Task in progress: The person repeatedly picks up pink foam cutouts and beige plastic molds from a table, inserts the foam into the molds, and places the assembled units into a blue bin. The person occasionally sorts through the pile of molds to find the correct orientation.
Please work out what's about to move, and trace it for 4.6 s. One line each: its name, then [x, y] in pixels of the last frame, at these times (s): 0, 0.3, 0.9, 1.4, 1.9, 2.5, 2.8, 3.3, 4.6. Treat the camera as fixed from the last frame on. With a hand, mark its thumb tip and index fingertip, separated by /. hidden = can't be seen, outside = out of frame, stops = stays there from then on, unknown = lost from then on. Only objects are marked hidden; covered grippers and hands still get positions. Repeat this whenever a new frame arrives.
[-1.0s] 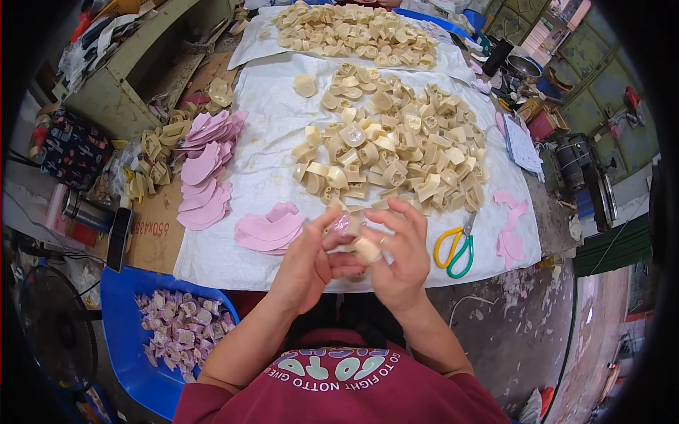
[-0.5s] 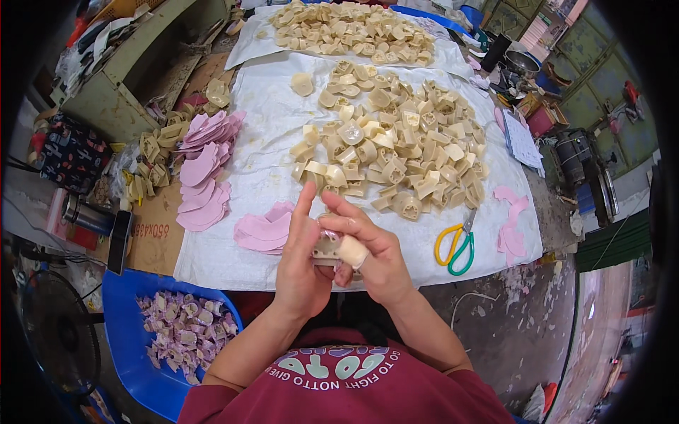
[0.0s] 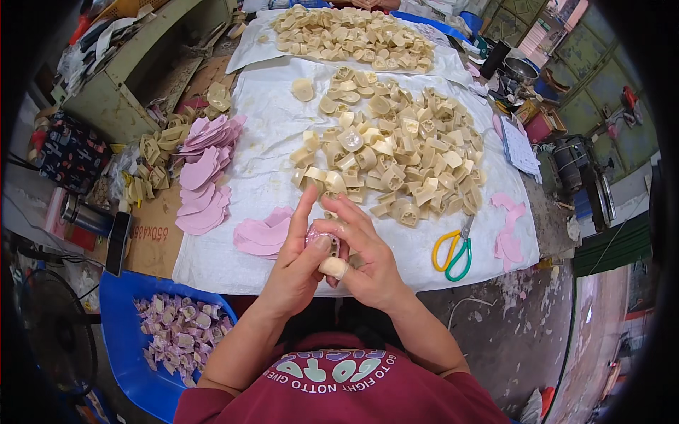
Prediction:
beige mold wrapped in glittery pink foam: [324, 244] [328, 248] [340, 265] [344, 248] [344, 242] [332, 233] [325, 250] hidden hidden
pink foam cutout: [262, 232] [262, 232] [262, 232] [262, 232] [262, 232] [262, 232] [262, 232] [262, 232] [348, 218]
beige plastic mold: hidden hidden hidden [351, 272] [351, 272] [351, 272] [351, 272] [351, 272] [367, 254]
left hand: [323, 239]/[309, 192] [339, 274]/[308, 192] [327, 274]/[338, 237] [351, 261]/[335, 235] [356, 252]/[331, 233] [341, 247]/[328, 219] [296, 223]/[338, 234] [183, 305]/[171, 294] [344, 215]/[354, 214]
right hand: [325, 265]/[318, 224] [337, 265]/[324, 232] [361, 249]/[348, 241] [363, 232]/[347, 223] [360, 232]/[347, 216] [338, 245]/[338, 207] [325, 269]/[318, 228] [298, 253]/[296, 234] [368, 263]/[371, 235]

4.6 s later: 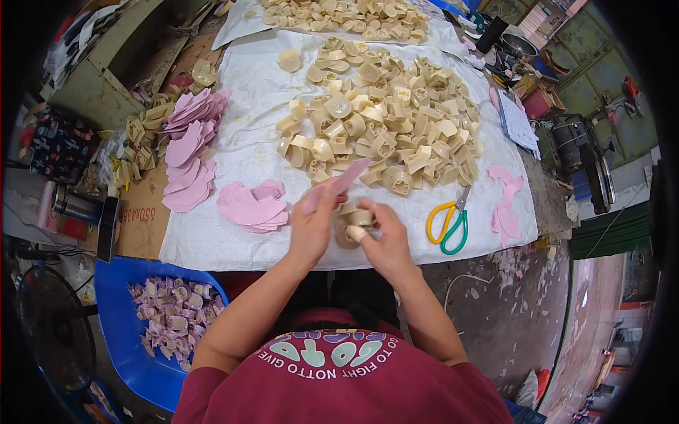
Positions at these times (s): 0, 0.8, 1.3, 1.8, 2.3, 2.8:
pink foam cutout: [335, 185] [295, 123] [303, 195] [301, 210] stops
beige plastic mold: [355, 223] [313, 155] [335, 202] [305, 238] [309, 238] [313, 241]
left hand: [331, 183]/[343, 182] [282, 131]/[303, 136] [292, 188]/[305, 179] [287, 206]/[310, 192] [290, 210]/[321, 195] [286, 213]/[319, 194]
right hand: [359, 234]/[361, 204] [362, 203]/[354, 174] [334, 227]/[340, 197] [336, 246]/[331, 223] [343, 247]/[338, 226] [348, 249]/[341, 230]

